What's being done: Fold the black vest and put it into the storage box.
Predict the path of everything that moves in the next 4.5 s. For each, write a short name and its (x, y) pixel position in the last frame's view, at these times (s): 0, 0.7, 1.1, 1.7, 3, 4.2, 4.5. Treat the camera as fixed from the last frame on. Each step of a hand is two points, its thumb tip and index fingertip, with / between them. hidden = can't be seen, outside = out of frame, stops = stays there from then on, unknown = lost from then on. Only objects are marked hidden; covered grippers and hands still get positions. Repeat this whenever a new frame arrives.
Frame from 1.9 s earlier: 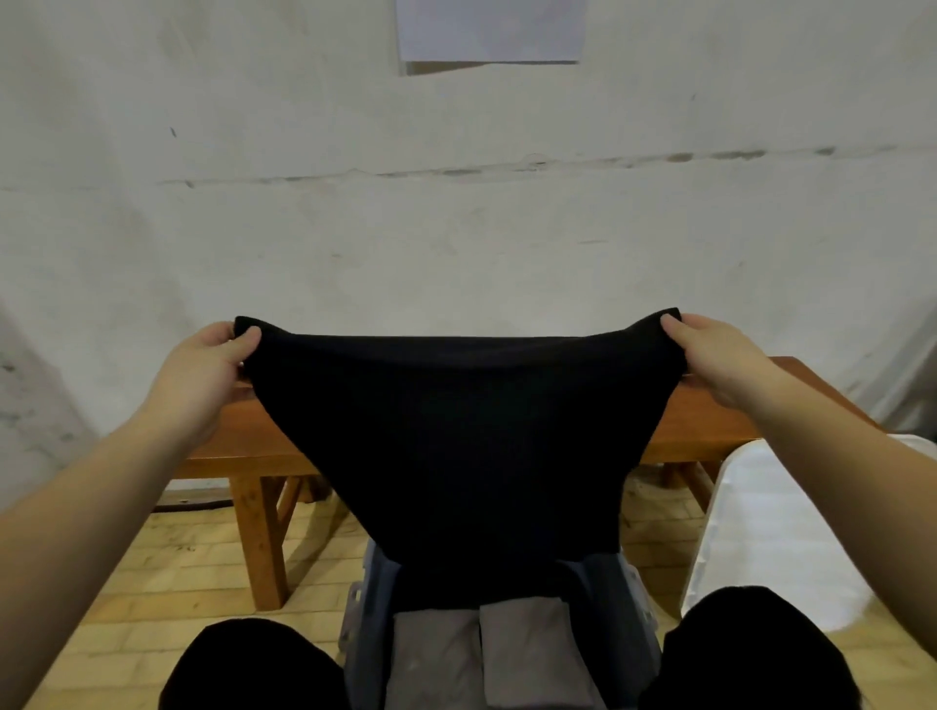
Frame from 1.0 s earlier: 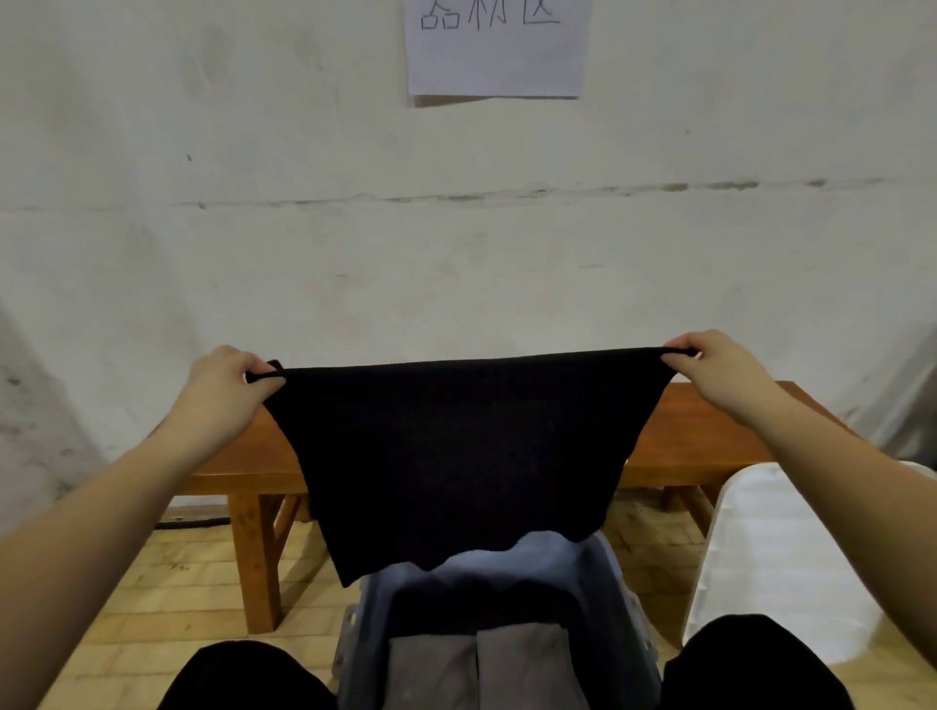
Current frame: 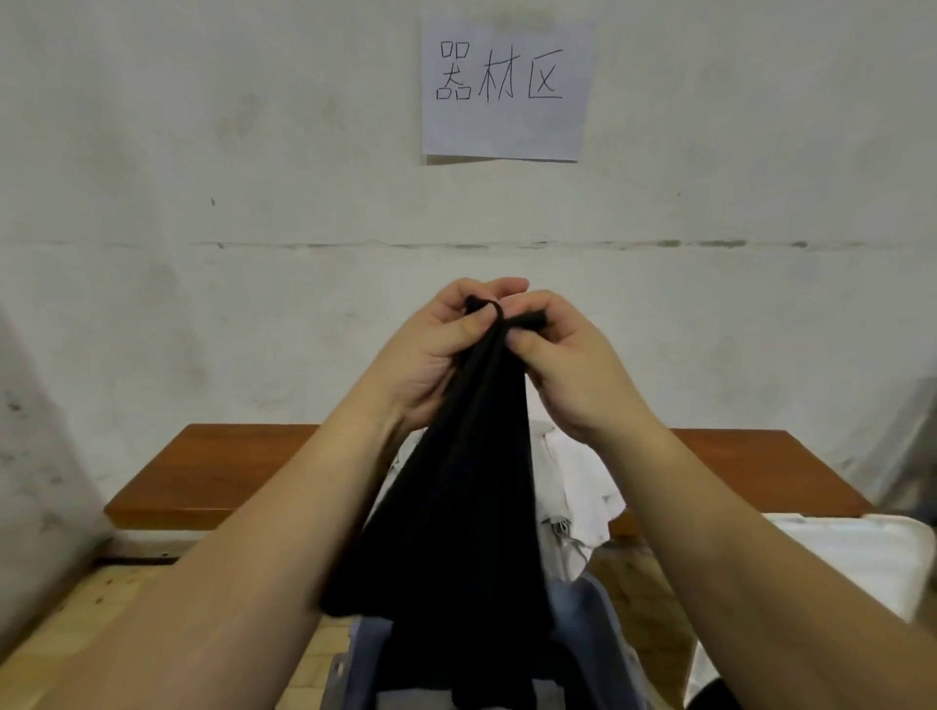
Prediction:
black vest: (461, 498) (501, 484) (505, 484) (469, 444) (417, 475) (398, 500) (400, 526)
left hand: (510, 316)/(500, 309) (471, 414)/(476, 427) (411, 423)/(397, 429) (374, 360)/(378, 358) (367, 539)/(374, 528) (376, 522)/(392, 510) (367, 536)/(382, 532)
right hand: (500, 335)/(496, 315) (514, 342)/(524, 334) (559, 364)/(554, 337) (550, 362)/(554, 369) (494, 535)/(477, 522) (476, 524)/(454, 533) (462, 564)/(455, 568)

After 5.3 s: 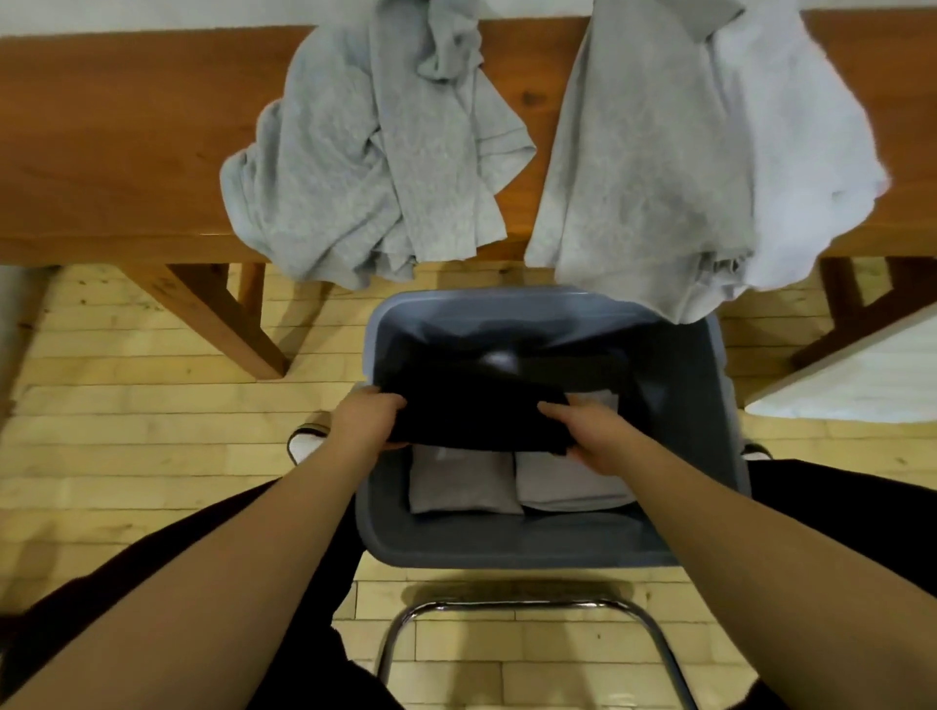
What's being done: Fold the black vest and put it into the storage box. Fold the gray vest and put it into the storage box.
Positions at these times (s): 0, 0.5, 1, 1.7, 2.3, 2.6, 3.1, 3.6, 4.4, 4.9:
black vest: (476, 410) (468, 450) (474, 442) (443, 496) (443, 496) (443, 496) hidden hidden hidden hidden
gray vest: (344, 146) (344, 146) (344, 146) (346, 113) (389, 115) outside outside outside outside hidden
left hand: (405, 406)/(400, 401) (412, 485)/(416, 485) (422, 485)/(417, 489) (375, 246)/(359, 204) (313, 182)/(343, 155) (314, 102)/(314, 94) outside unknown
right hand: (539, 410)/(535, 408) (522, 491)/(522, 489) (544, 476)/(551, 483) (448, 246)/(438, 202) outside/(538, 3) outside unknown

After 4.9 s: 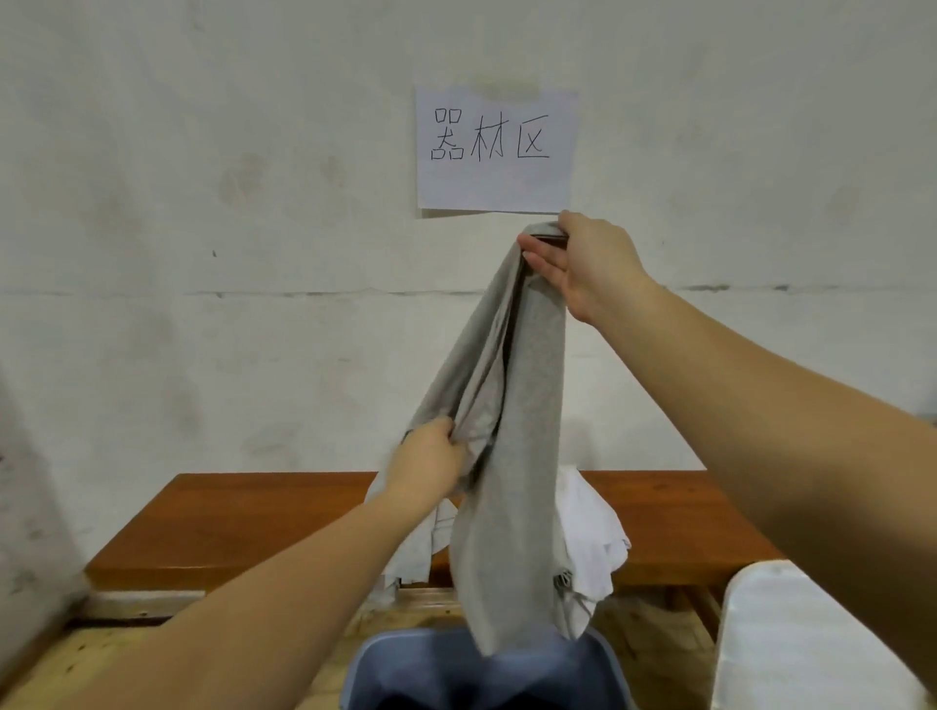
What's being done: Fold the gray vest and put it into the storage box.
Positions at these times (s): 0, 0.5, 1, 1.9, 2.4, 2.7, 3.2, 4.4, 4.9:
gray vest: (505, 439) (489, 481) (474, 529) (522, 495) (488, 522) (483, 542) (487, 561) (452, 583) (483, 565)
left hand: (459, 439)/(454, 448) (393, 321)/(398, 316) (472, 343)/(479, 340) (379, 445)/(395, 439) (380, 340)/(379, 316) (385, 347)/(388, 340) (431, 336)/(430, 333) (393, 364)/(402, 366) (449, 383)/(447, 376)
right hand: (563, 223)/(557, 223) (556, 339)/(561, 350) (456, 363)/(459, 368) (559, 314)/(554, 325) (588, 318)/(575, 329) (587, 341)/(572, 342) (539, 339)/(539, 355) (513, 532)/(510, 539) (473, 491)/(462, 490)

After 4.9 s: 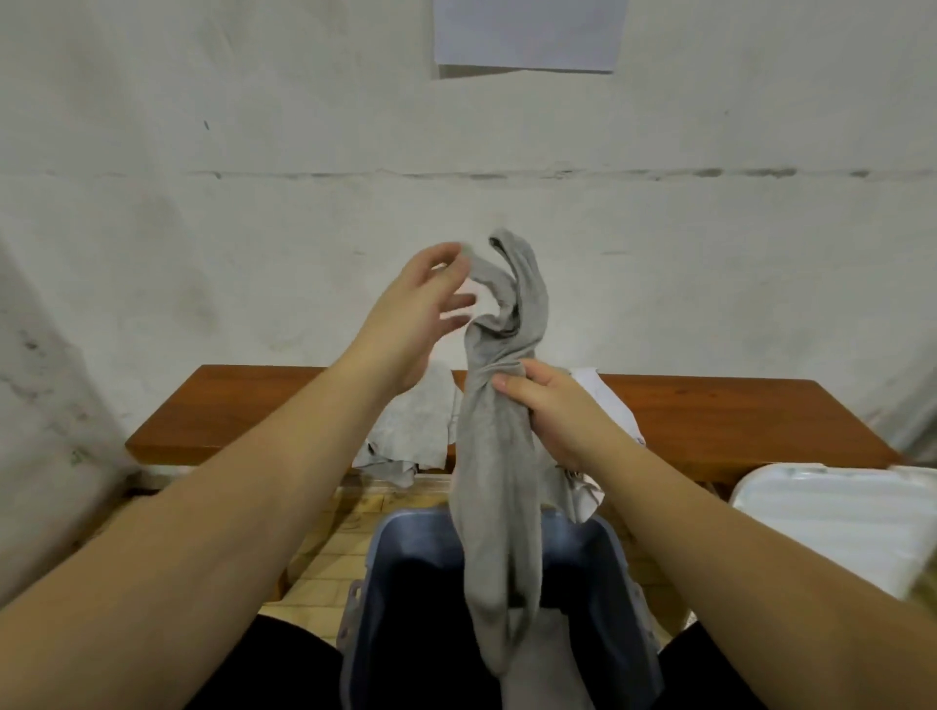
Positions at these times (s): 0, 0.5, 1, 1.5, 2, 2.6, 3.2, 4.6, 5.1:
gray vest: (498, 454) (505, 488) (523, 485) (505, 487) (484, 476) (484, 494) (487, 449) (512, 433) (506, 417)
left hand: (468, 257)/(466, 253) (482, 441)/(499, 447) (496, 473)/(516, 456) (435, 406)/(444, 414) (323, 373)/(321, 380) (316, 395)/(326, 397) (321, 352)/(315, 365) (508, 265)/(528, 282) (520, 415)/(479, 351)
right hand: (492, 377)/(480, 376) (534, 356)/(503, 351) (558, 347)/(534, 349) (571, 378)/(552, 379) (650, 386)/(645, 399) (655, 393)/(642, 388) (674, 356)/(668, 368) (489, 299)/(501, 287) (507, 268)/(523, 265)

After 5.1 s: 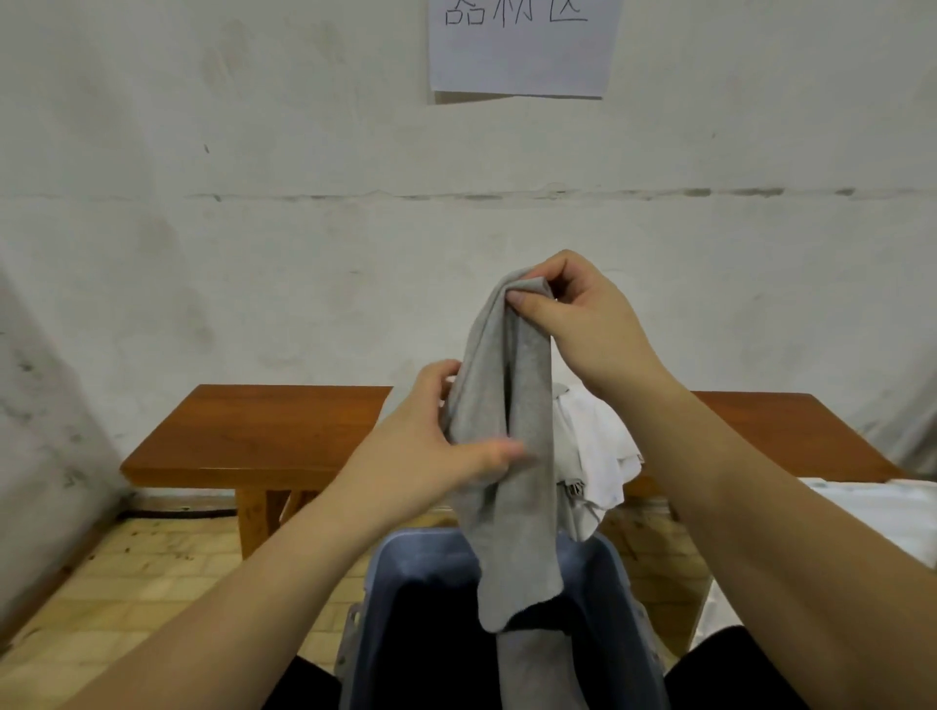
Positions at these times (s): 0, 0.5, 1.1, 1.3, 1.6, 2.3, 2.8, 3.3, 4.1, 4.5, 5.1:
gray vest: (508, 439) (499, 423) (446, 404) (434, 392) (421, 380) (421, 405) (424, 441) (426, 453) (421, 458) (436, 429) (460, 505)
left hand: (522, 438)/(479, 374) (400, 357)/(397, 360) (359, 306)/(361, 308) (348, 309)/(347, 313) (358, 294)/(351, 294) (382, 374)/(381, 373) (382, 491)/(384, 485) (397, 477)/(383, 484) (401, 468)/(403, 473) (421, 403)/(425, 409) (414, 476)/(421, 489)
right hand: (507, 291)/(522, 289) (559, 309)/(558, 273) (532, 316)/(541, 321) (519, 311)/(516, 315) (490, 288)/(482, 289) (480, 376)/(473, 377) (491, 495)/(476, 484) (477, 483)/(483, 486) (477, 481)/(468, 496) (495, 453)/(461, 461) (515, 504)/(507, 510)

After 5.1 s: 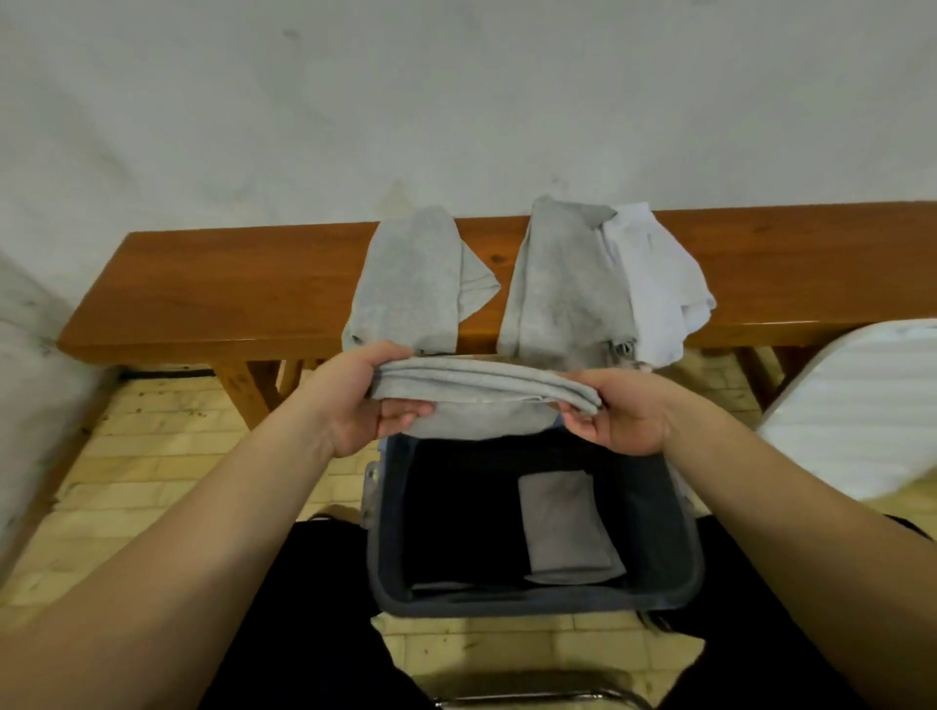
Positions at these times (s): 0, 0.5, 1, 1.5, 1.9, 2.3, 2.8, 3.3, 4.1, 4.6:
gray vest: (483, 395) (484, 463) (468, 506) (470, 512) (471, 491) (457, 497) stops
gray vest: (414, 285) (414, 285) (414, 285) (414, 285) (414, 285) (414, 285) (408, 275) (395, 264) (448, 319) (418, 270)
left hand: (415, 352)/(426, 367) (441, 451)/(432, 460) (427, 538)/(419, 550) (435, 563)/(421, 583) (436, 482)/(438, 496) (405, 355)/(393, 333) (387, 332)/(400, 313) (384, 294)/(396, 305) outside outside
right hand: (553, 378)/(543, 388) (531, 471)/(530, 473) (511, 535)/(508, 531) (513, 546)/(519, 555) (504, 484)/(507, 494) (462, 337)/(453, 320) (441, 327)/(439, 320) (436, 305)/(431, 313) (467, 123)/(457, 90) (642, 275)/(632, 279)

